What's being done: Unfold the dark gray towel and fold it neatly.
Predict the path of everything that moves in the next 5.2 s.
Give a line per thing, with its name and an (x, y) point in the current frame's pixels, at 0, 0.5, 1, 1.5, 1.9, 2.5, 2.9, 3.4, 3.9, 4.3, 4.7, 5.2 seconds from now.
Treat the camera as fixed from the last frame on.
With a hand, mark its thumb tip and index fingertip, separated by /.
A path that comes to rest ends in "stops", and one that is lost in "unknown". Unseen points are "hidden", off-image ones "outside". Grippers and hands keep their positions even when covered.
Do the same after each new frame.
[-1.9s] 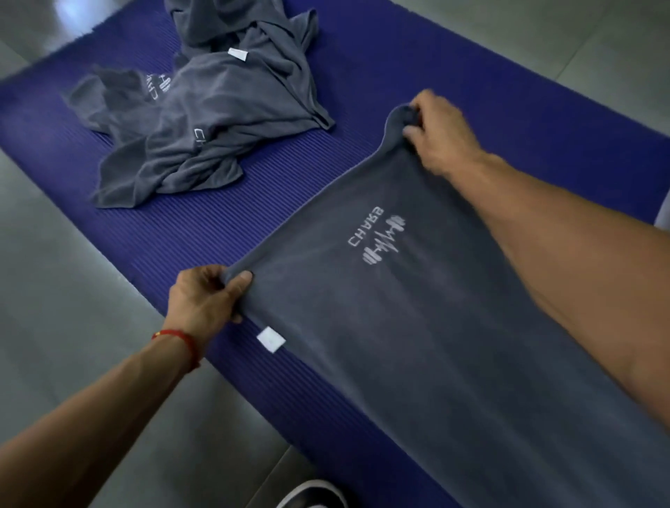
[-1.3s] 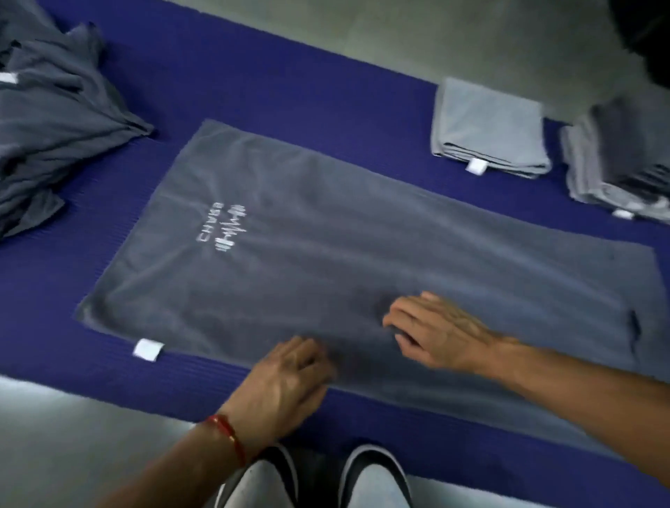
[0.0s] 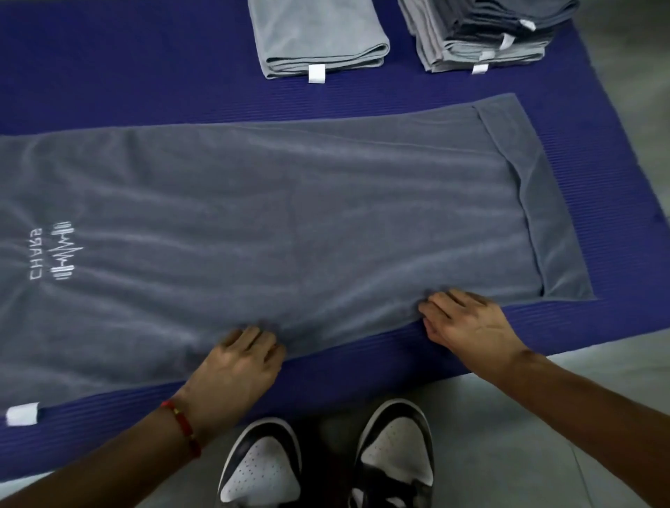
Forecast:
dark gray towel with logo: (288, 236) (282, 237) (290, 240) (273, 228) (296, 225) (294, 219) (296, 239) (322, 242) (258, 228) (244, 241) (256, 235) (301, 239)
left hand: (263, 363)/(268, 357) (268, 355)/(277, 341) (239, 384)/(263, 366) (353, 244)/(373, 214) (359, 200)/(361, 167) (350, 199)/(351, 162) (341, 193)/(338, 158) (64, 166)/(55, 135) outside outside outside outside/(8, 129)
right hand: (442, 321)/(433, 305) (442, 323)/(431, 309) (495, 297)/(493, 293) (593, 298)/(596, 293) (525, 172)/(527, 158) (485, 110)/(493, 85) (352, 198)/(367, 173) (182, 287)/(177, 246) (95, 388)/(51, 363) (51, 386)/(37, 356) (34, 311)/(50, 317) (109, 286)/(141, 309)

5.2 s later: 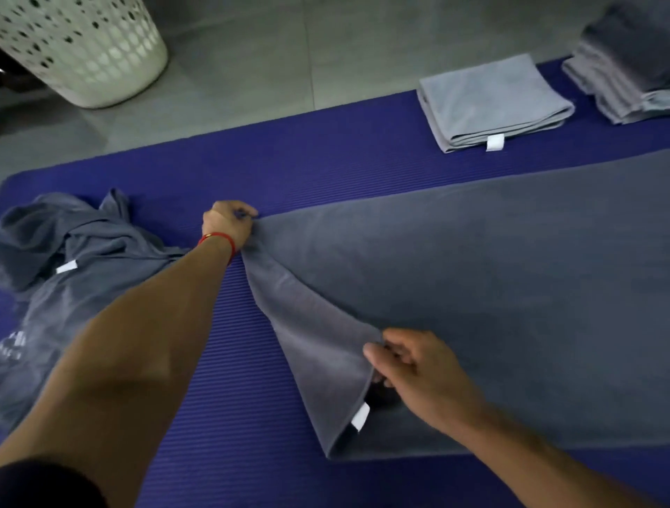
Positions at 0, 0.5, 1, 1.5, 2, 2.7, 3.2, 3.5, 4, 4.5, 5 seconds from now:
dark gray towel with logo: (513, 304) (537, 299) (600, 290) (618, 297) (607, 292) (663, 232) (582, 14) (500, 14) outside (495, 275) (507, 307)
left hand: (246, 218)/(256, 214) (457, 131)/(458, 130) outside outside outside outside outside outside outside (405, 416)/(409, 412) (394, 377)/(412, 375)
right hand: (367, 347)/(394, 372) outside outside outside outside outside outside outside outside outside outside

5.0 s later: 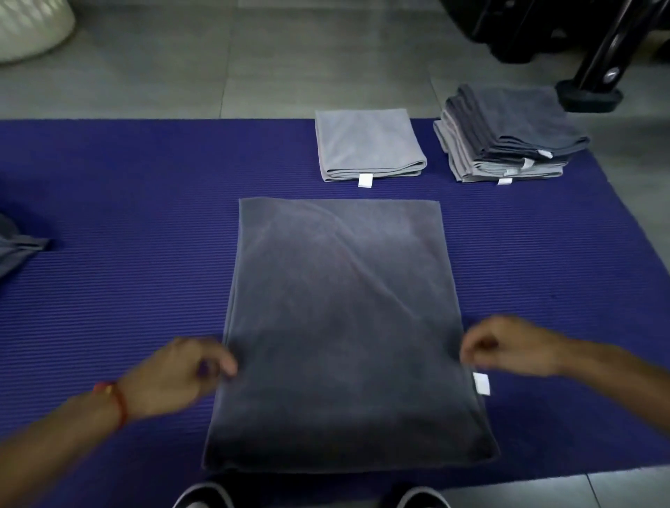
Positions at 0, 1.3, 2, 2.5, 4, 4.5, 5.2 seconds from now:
dark gray towel with logo: (343, 330) (343, 330) (343, 330) (344, 313) (352, 328) (347, 307) (344, 308)
left hand: (217, 379)/(234, 378) (290, 245)/(283, 223) (275, 442)/(291, 386) (228, 440)/(252, 423) (224, 307)/(229, 318) (231, 263)/(221, 277) (348, 351)/(359, 312)
right hand: (471, 365)/(465, 370) (394, 248)/(402, 222) (428, 433)/(411, 374) (471, 449)/(448, 417) (477, 296)/(479, 289) (440, 246)/(449, 249) (438, 276)/(452, 292)

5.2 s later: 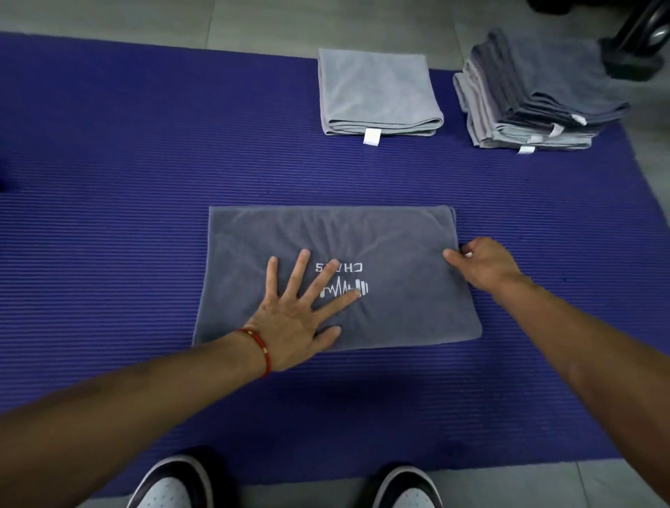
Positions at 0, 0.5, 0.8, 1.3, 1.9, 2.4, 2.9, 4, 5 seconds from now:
dark gray towel with logo: (337, 278) (335, 274) (337, 277) (300, 271) (286, 278) (279, 273) (358, 254) (401, 56) (387, 90)
left hand: (340, 325)/(355, 284) (342, 327)/(356, 286) (342, 306)/(363, 256) (252, 244)/(261, 228) (219, 255)/(204, 239) (236, 226)/(247, 196) (289, 271)/(285, 266) (366, 24)/(371, 19) (45, 348)/(70, 304)
right hand: (444, 250)/(456, 268) (446, 256)/(443, 259) (429, 235)/(438, 230) (292, 263)/(279, 250) (303, 264)/(300, 225) (312, 323)/(337, 323) (423, 212)/(428, 229) (485, 33)/(480, 43) (142, 239)/(77, 211)

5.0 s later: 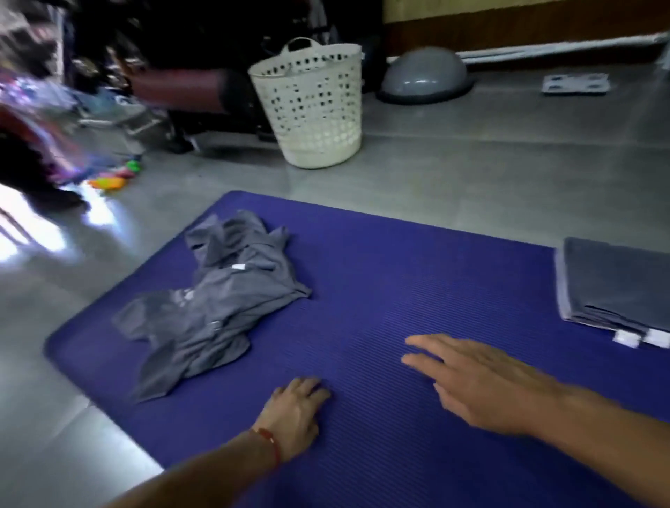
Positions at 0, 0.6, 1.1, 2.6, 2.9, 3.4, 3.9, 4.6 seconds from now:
dark gray towel with logo: (236, 299) (235, 293) (284, 323) (454, 451) (468, 475) (497, 455) (485, 454) (481, 422)
left hand: (309, 426)/(327, 396) (234, 319)/(237, 301) (345, 382)/(350, 374) (350, 369)/(338, 353) (425, 386)/(426, 384) (419, 398)/(423, 370) (407, 408)/(411, 363) (372, 337)/(373, 332)
right hand: (433, 388)/(398, 353) (442, 455)/(413, 426) (399, 369)/(388, 359) (516, 501)/(490, 454) (455, 443)/(453, 376) (524, 381)/(511, 378) (597, 438)/(588, 420) (649, 366)/(631, 347)

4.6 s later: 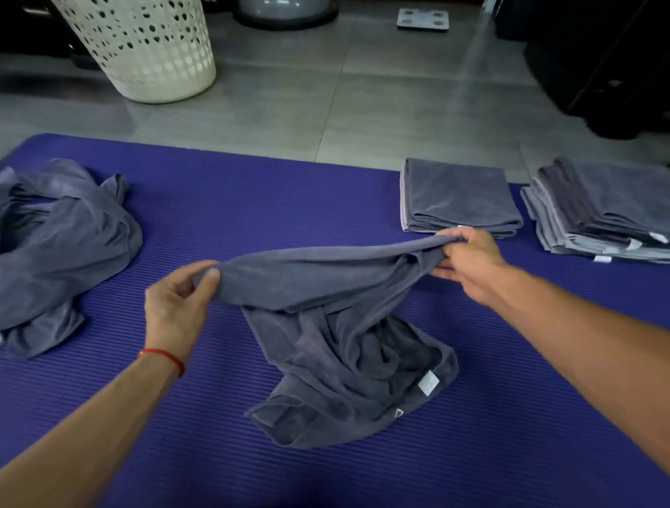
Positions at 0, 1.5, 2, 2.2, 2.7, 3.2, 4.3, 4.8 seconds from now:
dark gray towel with logo: (340, 330) (635, 401) (566, 414) (566, 414) (494, 345) (470, 351) (377, 375) (410, 378)
left hand: (215, 273)/(217, 268) outside (371, 446)/(405, 423) (293, 503)/(355, 408) (351, 314)/(362, 329) (367, 396)/(344, 371) (164, 391)/(166, 397) (182, 396)/(177, 379)
right hand: (448, 251)/(435, 238) outside (567, 448)/(551, 404) (427, 451)/(396, 395) (434, 266)/(458, 286) (396, 334)/(390, 315) (267, 207)/(272, 203) (352, 344)/(342, 330)

